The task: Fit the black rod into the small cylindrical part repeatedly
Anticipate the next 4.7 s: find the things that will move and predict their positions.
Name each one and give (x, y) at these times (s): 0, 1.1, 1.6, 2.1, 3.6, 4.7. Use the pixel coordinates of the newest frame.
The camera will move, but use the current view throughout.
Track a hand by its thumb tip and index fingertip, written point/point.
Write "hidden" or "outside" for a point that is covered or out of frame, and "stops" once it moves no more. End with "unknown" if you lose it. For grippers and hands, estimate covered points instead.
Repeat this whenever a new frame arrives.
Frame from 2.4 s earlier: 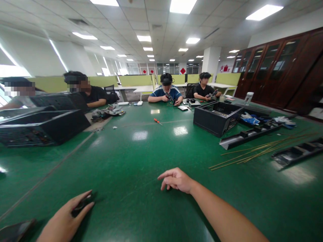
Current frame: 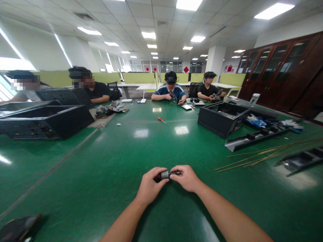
metal cylindrical rotor with black rod shaft: (165, 175) (164, 174) (164, 173) (165, 173) (162, 172) (153, 170)
left hand: (167, 179)/(168, 171) (167, 178)/(167, 170) (167, 178)/(167, 169) (166, 178)/(166, 170) (165, 177)/(165, 168) (160, 173)/(156, 166)
right hand: (171, 177)/(169, 175) (172, 174)/(171, 174) (172, 174)/(172, 173) (173, 175)/(172, 172) (176, 171)/(176, 170) (177, 173)/(177, 171)

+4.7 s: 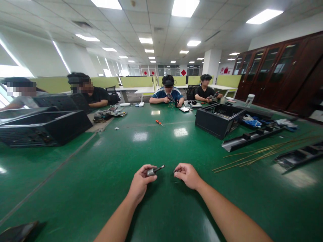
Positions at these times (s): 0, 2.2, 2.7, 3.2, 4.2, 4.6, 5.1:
metal cylindrical rotor with black rod shaft: (151, 172) hidden hidden (104, 202) (163, 177) stops
right hand: (174, 174)/(175, 173) (172, 168)/(166, 175) (171, 172)/(165, 177) (168, 179)/(163, 177) (170, 180)/(167, 174) stops

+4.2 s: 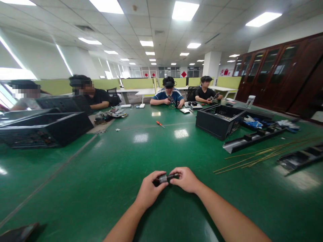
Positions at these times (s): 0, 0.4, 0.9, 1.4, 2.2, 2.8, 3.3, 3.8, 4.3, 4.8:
right hand: (171, 182)/(168, 177) (170, 182)/(168, 178) (171, 181)/(169, 179) (171, 181)/(169, 180) (171, 181)/(170, 179) (171, 181)/(171, 179) (172, 179)/(172, 179) (173, 174)/(174, 179) (173, 171)/(174, 181) (174, 169)/(178, 184)

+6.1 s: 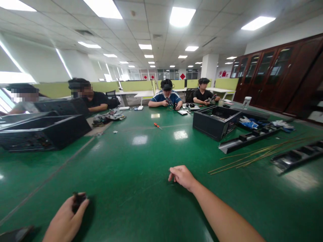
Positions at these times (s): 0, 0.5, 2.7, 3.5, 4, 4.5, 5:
metal cylindrical rotor with black rod shaft: (78, 200) (39, 224) (66, 216) (150, 184) (157, 183) stops
left hand: (88, 199)/(84, 195) (114, 198)/(110, 180) (82, 207)/(81, 204) (153, 187)/(156, 180) (159, 188)/(160, 181) stops
right hand: (169, 167)/(169, 180) (163, 178)/(162, 181) (164, 183)/(162, 182) (162, 192)/(161, 174) (164, 186)/(162, 182) stops

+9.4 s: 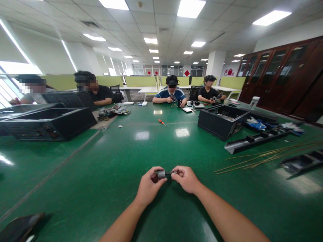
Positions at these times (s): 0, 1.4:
metal cylindrical rotor with black rod shaft: (161, 174) (153, 171)
small metal ring: (172, 173) (182, 167)
left hand: (166, 179)/(163, 171) (159, 170)/(157, 167)
right hand: (171, 176)/(171, 176) (182, 167)/(181, 168)

